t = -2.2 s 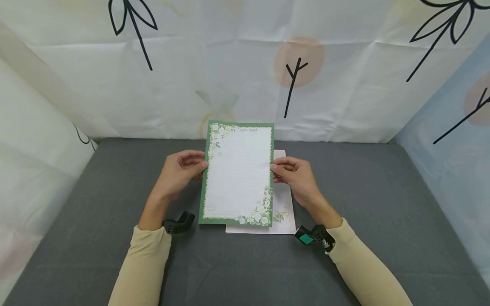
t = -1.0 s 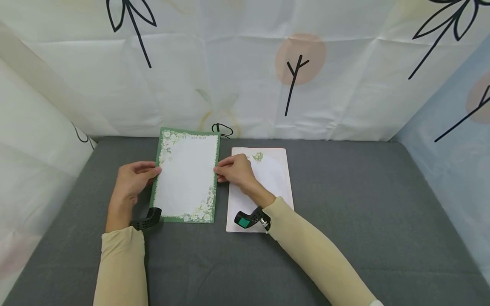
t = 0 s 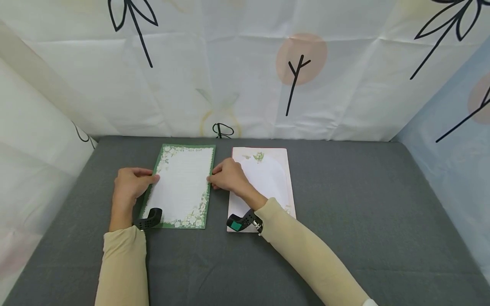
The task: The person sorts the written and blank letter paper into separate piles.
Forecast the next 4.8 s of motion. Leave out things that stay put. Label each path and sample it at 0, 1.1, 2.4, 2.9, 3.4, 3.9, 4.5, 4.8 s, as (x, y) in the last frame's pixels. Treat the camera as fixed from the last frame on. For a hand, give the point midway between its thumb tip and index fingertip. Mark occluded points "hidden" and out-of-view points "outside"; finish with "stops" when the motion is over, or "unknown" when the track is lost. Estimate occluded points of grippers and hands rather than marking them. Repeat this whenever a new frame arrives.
left hand: (151, 175) (194, 164) (228, 171) (231, 174) stops
right hand: (206, 177) (270, 168) (292, 171) (290, 175) (289, 177) (288, 178) (288, 176) (288, 174)

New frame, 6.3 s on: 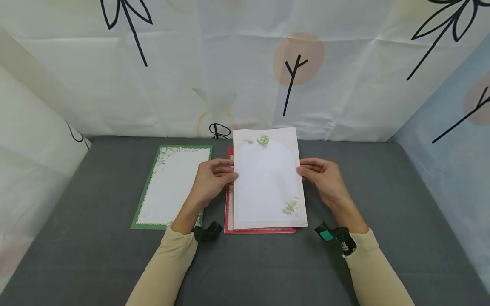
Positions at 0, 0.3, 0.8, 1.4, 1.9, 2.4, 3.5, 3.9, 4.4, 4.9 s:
pale pink letter paper with leaf sprigs: (268, 178) (275, 180) (295, 180) (325, 183) (334, 187) stops
left hand: (235, 170) (242, 173) (263, 175) (295, 174) (304, 179) (307, 182) (299, 175) (270, 172) (234, 171) (228, 175)
right hand: (298, 166) (306, 169) (326, 169) (353, 172) (362, 175) (365, 178) (355, 172) (330, 169) (301, 171) (285, 174)

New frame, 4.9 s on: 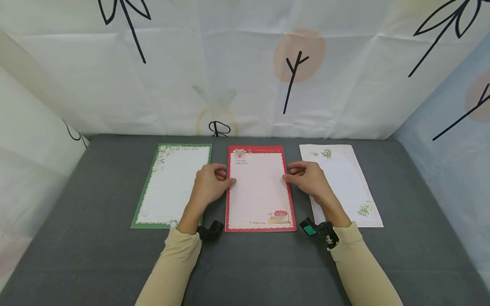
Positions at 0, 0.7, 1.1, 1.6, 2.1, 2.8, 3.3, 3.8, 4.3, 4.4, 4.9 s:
red-bordered letter paper: (259, 187) (259, 187) (259, 188) (258, 187) (258, 187) (260, 186) (258, 182) (241, 172) (200, 170) (194, 171) (175, 180)
left hand: (228, 174) (230, 177) (230, 177) (229, 178) (229, 178) (231, 176) (228, 174) (208, 167) (167, 162) (160, 162) (142, 171)
right hand: (286, 172) (283, 175) (283, 176) (284, 177) (283, 178) (284, 172) (283, 172) (269, 168) (229, 170) (223, 171) (201, 175)

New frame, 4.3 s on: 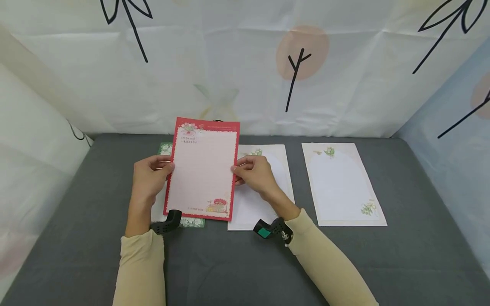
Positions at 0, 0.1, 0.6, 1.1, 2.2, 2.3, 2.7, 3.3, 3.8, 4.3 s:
red-bordered letter paper: (202, 169) (196, 170) (178, 179) (178, 184) stops
left hand: (169, 161) (162, 161) (145, 170) (145, 176) (164, 162) (172, 162) (201, 164) (225, 172) (231, 173) (232, 174)
right hand: (231, 169) (225, 169) (203, 174) (202, 180) (222, 175) (227, 174) (257, 169) (286, 169) (288, 173) (287, 176)

